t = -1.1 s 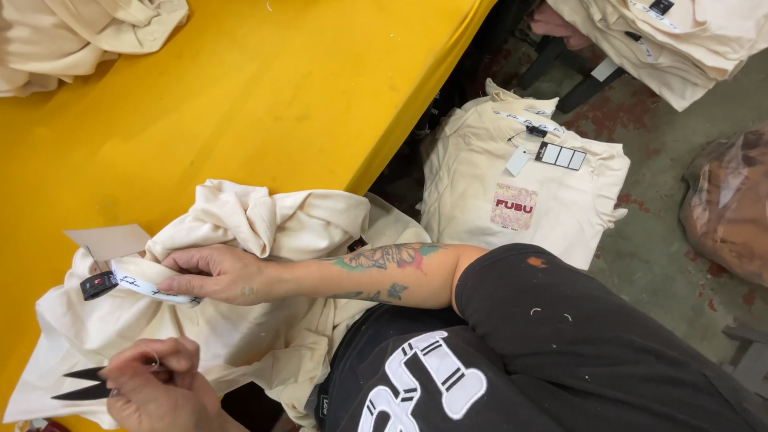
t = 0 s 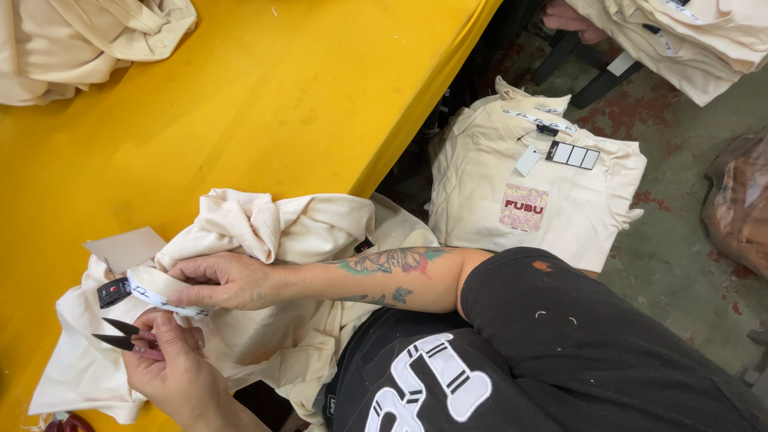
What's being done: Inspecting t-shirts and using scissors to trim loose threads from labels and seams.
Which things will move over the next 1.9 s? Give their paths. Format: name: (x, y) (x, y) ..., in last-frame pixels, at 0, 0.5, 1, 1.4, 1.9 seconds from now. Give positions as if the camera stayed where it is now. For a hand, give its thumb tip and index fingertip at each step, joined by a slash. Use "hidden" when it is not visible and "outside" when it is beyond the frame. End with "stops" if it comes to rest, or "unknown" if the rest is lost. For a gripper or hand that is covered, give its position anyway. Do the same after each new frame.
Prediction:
cream t-shirt with printed neck tape: (240, 322) (233, 304) (231, 315) (234, 319) (239, 317)
black thread snips: (127, 336) (170, 338) (172, 317) (173, 317) (180, 315)
left hand: (159, 314)/(166, 324) (182, 321)/(145, 312) (186, 318)/(151, 312) (188, 319)/(154, 312) (189, 323)/(167, 312)
right hand: (173, 303)/(171, 304) (186, 266)/(175, 267) (184, 268)/(178, 268) (183, 273)/(176, 272) (184, 279)/(180, 278)

